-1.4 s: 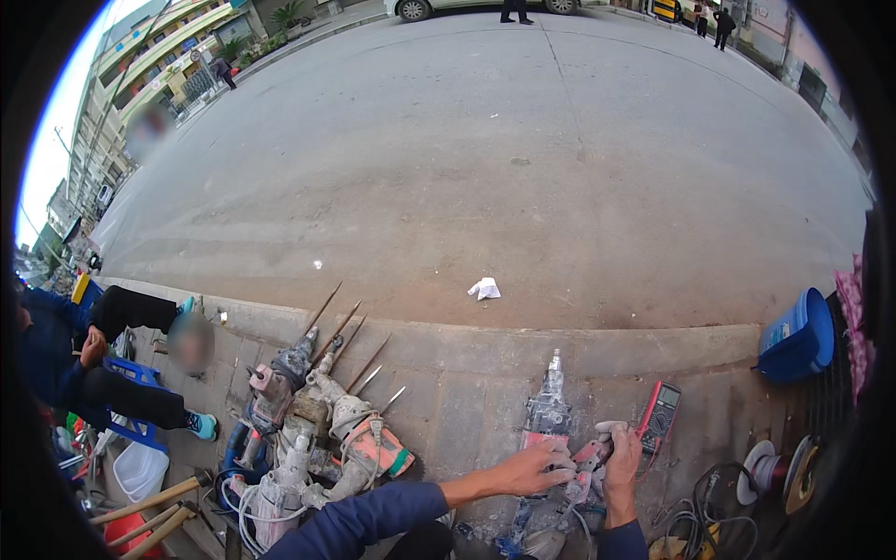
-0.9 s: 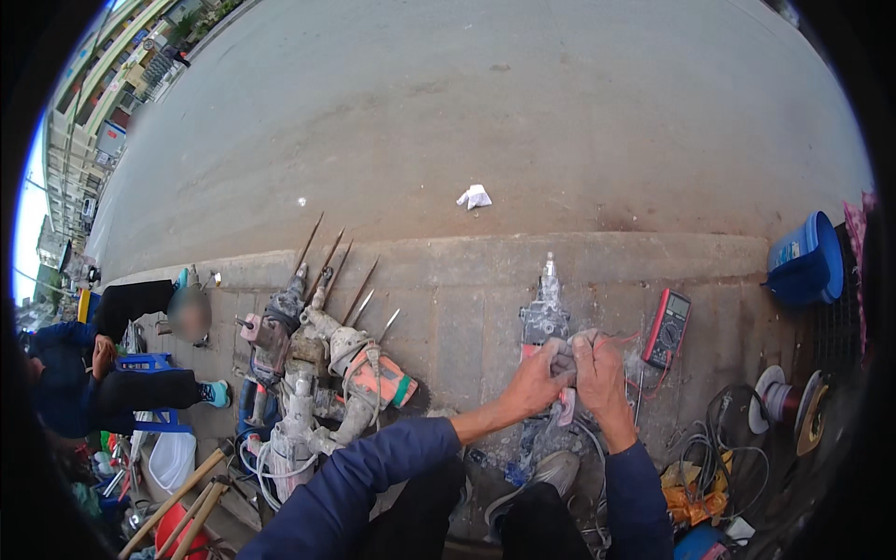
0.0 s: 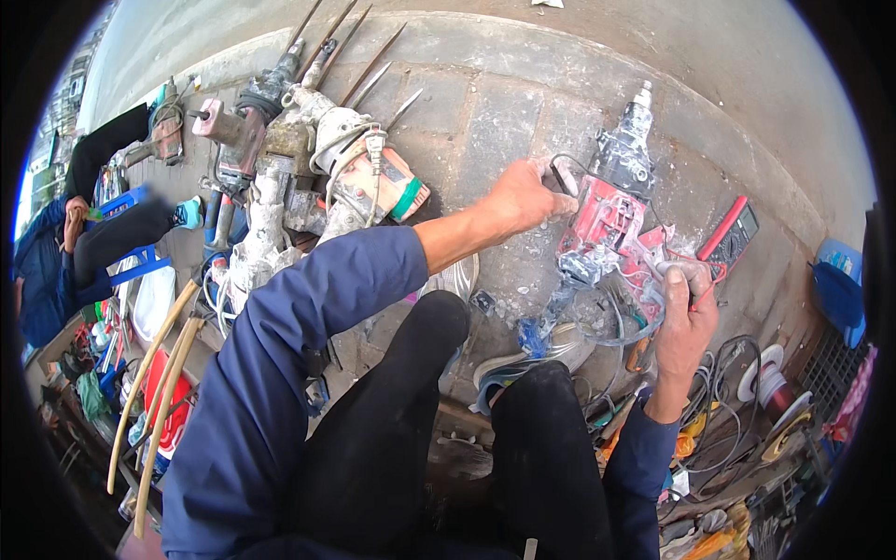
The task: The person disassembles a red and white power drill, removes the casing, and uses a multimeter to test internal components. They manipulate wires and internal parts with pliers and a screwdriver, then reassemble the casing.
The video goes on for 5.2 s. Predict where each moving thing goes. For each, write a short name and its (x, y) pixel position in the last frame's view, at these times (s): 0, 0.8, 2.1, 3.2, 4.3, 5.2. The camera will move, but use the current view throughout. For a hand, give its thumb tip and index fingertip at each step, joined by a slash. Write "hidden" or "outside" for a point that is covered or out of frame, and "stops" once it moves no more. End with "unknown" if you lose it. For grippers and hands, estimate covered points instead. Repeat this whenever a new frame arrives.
red multimeter probe: hidden hidden (671, 292) (616, 263) (612, 260) (612, 253)
black multimeter probe: (560, 178) (551, 205) (511, 196) hidden hidden hidden
grey power cord with plug: (683, 272) (691, 276) (683, 289) (613, 273) (609, 267) (601, 263)
left hand: (575, 205)/(572, 195) (566, 227)/(566, 223) (526, 212)/(531, 205) (517, 208)/(527, 200) (515, 195)/(535, 199) (521, 198)/(534, 201)
right hand: (673, 273)/(666, 276) (700, 281)/(684, 279) (701, 293)/(677, 284) (624, 260)/(619, 260) (619, 254)/(615, 255) (613, 245)/(605, 247)

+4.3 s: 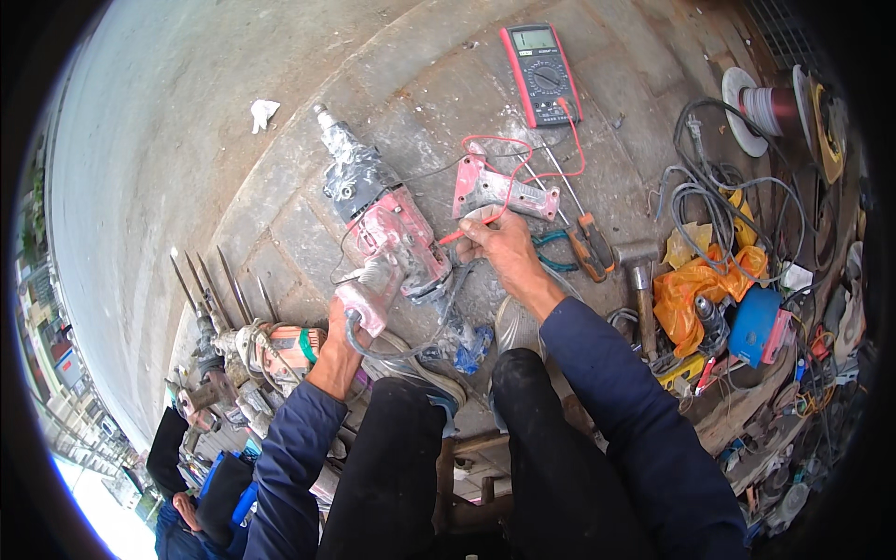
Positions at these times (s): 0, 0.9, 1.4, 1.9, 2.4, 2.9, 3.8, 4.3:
left hand: (353, 278)/(368, 263) (358, 276)/(372, 263) (355, 276)/(372, 262) (354, 276)/(372, 263) (352, 280)/(367, 264) (353, 279)/(362, 259) (356, 277)/(371, 260) (383, 271)/(383, 264)
right hand: (463, 221)/(465, 223) (451, 220)/(455, 226) (452, 223)/(453, 230) (450, 222)/(453, 233) (461, 227)/(457, 231) (458, 234)/(455, 237) (462, 239)/(460, 243) (472, 229)/(470, 234)

